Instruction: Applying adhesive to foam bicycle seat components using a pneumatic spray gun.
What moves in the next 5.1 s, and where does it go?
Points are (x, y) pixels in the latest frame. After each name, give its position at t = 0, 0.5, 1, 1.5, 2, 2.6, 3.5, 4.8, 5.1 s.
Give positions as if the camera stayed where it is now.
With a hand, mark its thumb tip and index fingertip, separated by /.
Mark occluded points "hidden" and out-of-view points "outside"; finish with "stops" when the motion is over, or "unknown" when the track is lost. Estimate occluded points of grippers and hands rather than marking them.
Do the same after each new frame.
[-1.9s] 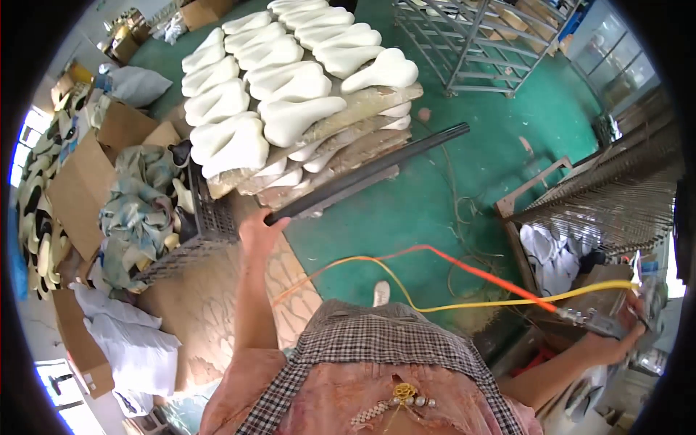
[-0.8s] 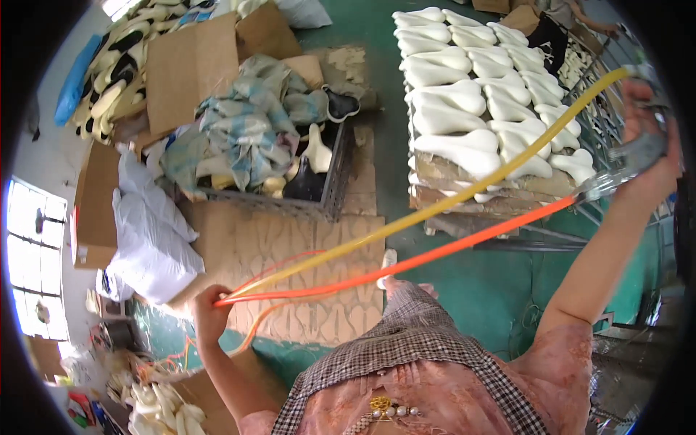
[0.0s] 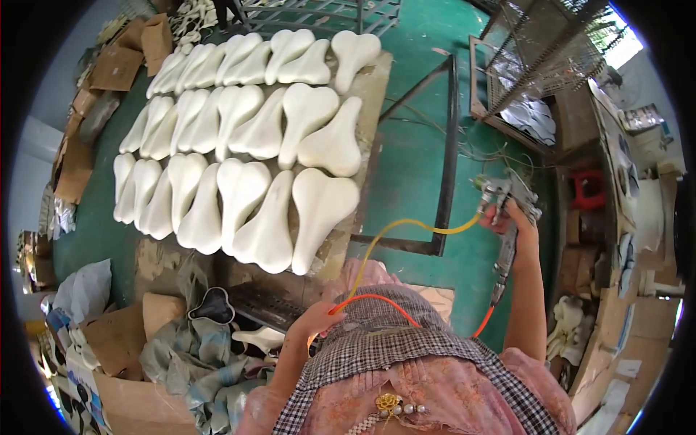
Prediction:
metal pneumatic spray gun: (513, 209) (629, 263) (629, 243) (606, 195) (373, 102) (100, 136) (79, 139) (66, 204) (65, 219)
yellow and orange hose pair: (383, 266) (485, 300) (520, 268) (518, 279) (371, 425) (189, 330) (121, 259) (120, 286) (121, 292)
metal cart with black handle: (419, 163) (419, 163) (438, 132) (374, 238) stops
left hand: (347, 317)/(339, 324) (358, 257)/(357, 253) (428, 192)/(409, 191) (519, 215)/(522, 214) outside (205, 359)/(195, 342) (160, 301)/(161, 289) (167, 316)/(169, 304) (168, 315)/(170, 305)
right hand: (509, 202)/(495, 204) (632, 263)/(623, 254) (636, 241)/(627, 234) (628, 181)/(598, 186) (377, 46)/(334, 67) (91, 147)/(104, 146) (78, 149)/(85, 142) (67, 210)/(73, 206) (67, 227)/(73, 223)

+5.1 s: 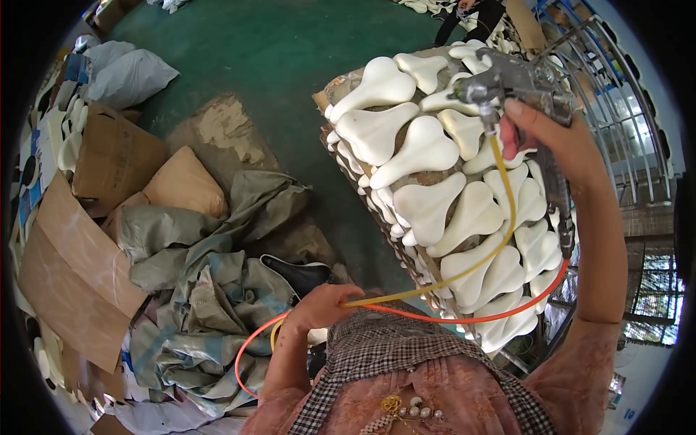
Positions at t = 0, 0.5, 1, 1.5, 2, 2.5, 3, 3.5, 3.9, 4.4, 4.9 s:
metal pneumatic spray gun: (522, 96) (573, 120) (613, 173) (603, 215) (580, 238) (614, 228) (607, 251) (595, 281) (578, 297) (602, 292) (617, 281)
yellow and orange hose pair: (430, 302) (455, 304) (493, 324) (489, 350) (462, 373) (474, 358) (481, 367) (470, 385) (460, 394) (478, 389) (508, 377)
left hand: (358, 311)/(362, 295) (370, 312)/(375, 297) (403, 328)/(407, 314) (410, 349)/(411, 336) (383, 360)/(384, 346) (390, 356)/(393, 343) (399, 357)/(402, 345) (396, 364)/(398, 352) (391, 369)/(393, 357) (405, 370)/(408, 358) (438, 373)/(439, 364)
right hand: (505, 102)/(508, 123) (568, 126)/(561, 135) (605, 171)/(598, 182) (598, 218)/(591, 218) (568, 251)/(559, 261) (605, 228)/(599, 234) (601, 256)/(593, 259) (592, 286)/(583, 288) (571, 308)/(567, 305) (593, 297)/(588, 294) (608, 285)/(606, 280)

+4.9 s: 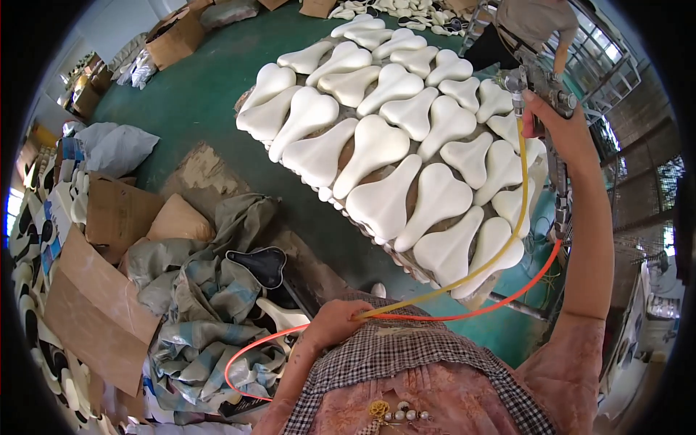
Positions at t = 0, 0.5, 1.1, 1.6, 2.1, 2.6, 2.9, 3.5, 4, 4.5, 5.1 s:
metal pneumatic spray gun: (541, 96) (499, 166) (498, 202) (572, 165) (570, 186) (510, 258) (524, 272) (601, 219) (581, 294) (554, 348) (620, 285)
yellow and orange hose pair: (444, 304) (416, 353) (412, 364) (453, 339) (452, 350) (430, 376) (429, 378) (497, 362) (483, 392) (464, 426) (499, 401)
left hand: (366, 322)/(370, 313) (351, 351)/(351, 339) (348, 357)/(351, 347) (368, 348)/(370, 335) (371, 348)/(373, 337) (360, 361)/(364, 352) (357, 366)/(362, 355) (410, 359)/(414, 346) (406, 389)/(407, 374) (392, 410)/(395, 400) (419, 398)/(425, 385)
right hand: (524, 105)/(530, 111) (485, 181)/(490, 186) (480, 225)/(481, 222) (565, 165)/(563, 178) (555, 197)/(554, 202) (501, 276)/(498, 252) (513, 290)/(510, 265) (590, 230)/(588, 231) (572, 305)/(570, 300) (543, 362)/(541, 352) (610, 289)/(604, 295)

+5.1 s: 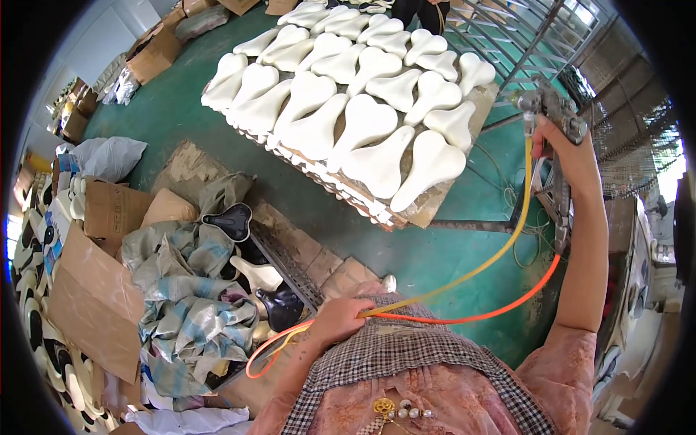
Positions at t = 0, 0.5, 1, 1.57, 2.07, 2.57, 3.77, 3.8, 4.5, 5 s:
metal pneumatic spray gun: (551, 117) (502, 203) (555, 184) (585, 187) (537, 291) (577, 252) (572, 327) (581, 318) (630, 253) (639, 227)
yellow and orange hose pair: (448, 304) (432, 341) (432, 353) (438, 338) (424, 368) (455, 375) (465, 408) (466, 405) (559, 321) (578, 233)
left hand: (365, 320)/(373, 306) (361, 335)/(367, 326) (352, 339)/(362, 328) (355, 338)/(364, 327) (365, 354)/(369, 339) (382, 356)/(384, 345) (397, 385)/(400, 373) (398, 384)/(401, 373) (491, 317)/(490, 308) (521, 142)/(525, 143)
right hand: (536, 122)/(538, 138) (497, 213)/(493, 206) (538, 194)/(537, 205) (573, 190)/(566, 209) (524, 311)/(525, 286) (563, 269)/(562, 264) (560, 339)/(557, 330) (567, 332)/(563, 326) (623, 266)/(621, 240) (647, 233)/(634, 225)

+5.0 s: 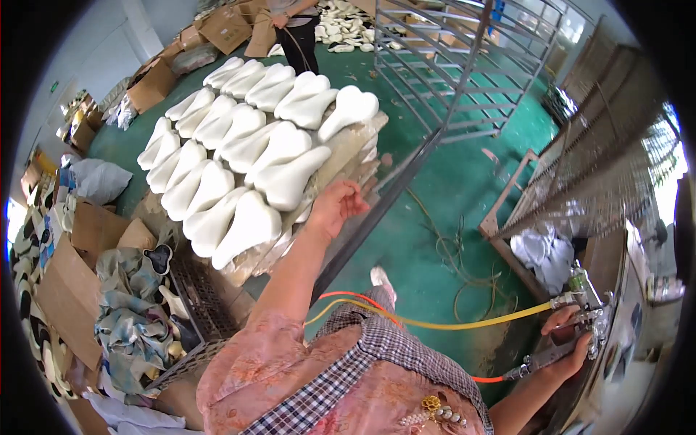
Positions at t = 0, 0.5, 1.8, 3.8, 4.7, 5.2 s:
metal pneumatic spray gun: (579, 321) (544, 138) (462, 83) (470, 93) (487, 115) (490, 124)
yellow and orange hose pair: (419, 326) (445, 200) (401, 163) (404, 160) (439, 162) (447, 167)
board of white foam saddles: (256, 141) (256, 141) hidden (256, 133) (264, 120) (271, 101)
left hand: (351, 191)/(357, 191) (327, 197)/(332, 200) unknown
right hand: (593, 335)/(568, 315) (555, 123)/(541, 123) (459, 75)/(456, 80) (463, 89)/(461, 93) (480, 108)/(477, 110) (483, 119)/(481, 120)

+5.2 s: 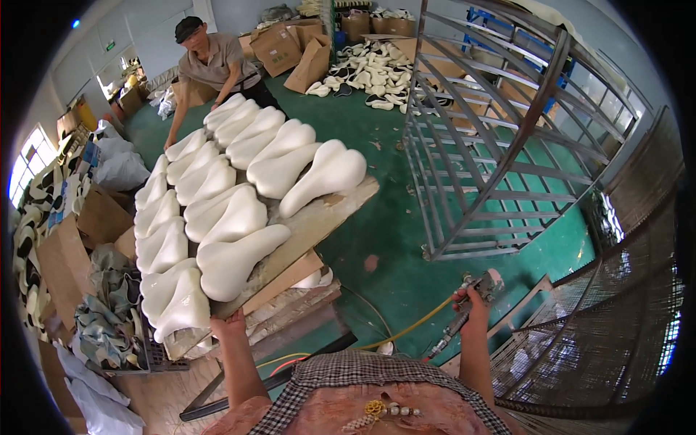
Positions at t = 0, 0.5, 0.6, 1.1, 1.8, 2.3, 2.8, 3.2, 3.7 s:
metal pneumatic spray gun: (475, 296) (479, 291) (478, 291) (483, 303) (286, 398) (78, 355) (109, 313) (108, 299) (92, 229)
yellow and orange hose pair: (386, 344) (422, 322) (422, 320) (436, 325) outside outside (124, 413) (109, 370) (100, 310)
board of white foam saddles: (228, 196) (277, 94) (298, 68) (356, 37) (324, 8) stops
left hand: (208, 305)/(217, 296) (244, 183)/(250, 174) (264, 147)/(270, 135) (415, 65)/(418, 60) (266, 391)/(302, 397) outside (118, 433)/outside (107, 361)/(111, 364) (112, 309)/(117, 313)
right hand: (469, 288)/(466, 286) (480, 282)/(476, 281) (480, 282)/(477, 281) (484, 295)/(482, 295) (316, 413)/(276, 396) (67, 344)/(66, 344) (107, 315)/(110, 318) (107, 301)/(112, 304) (90, 230)/(97, 231)

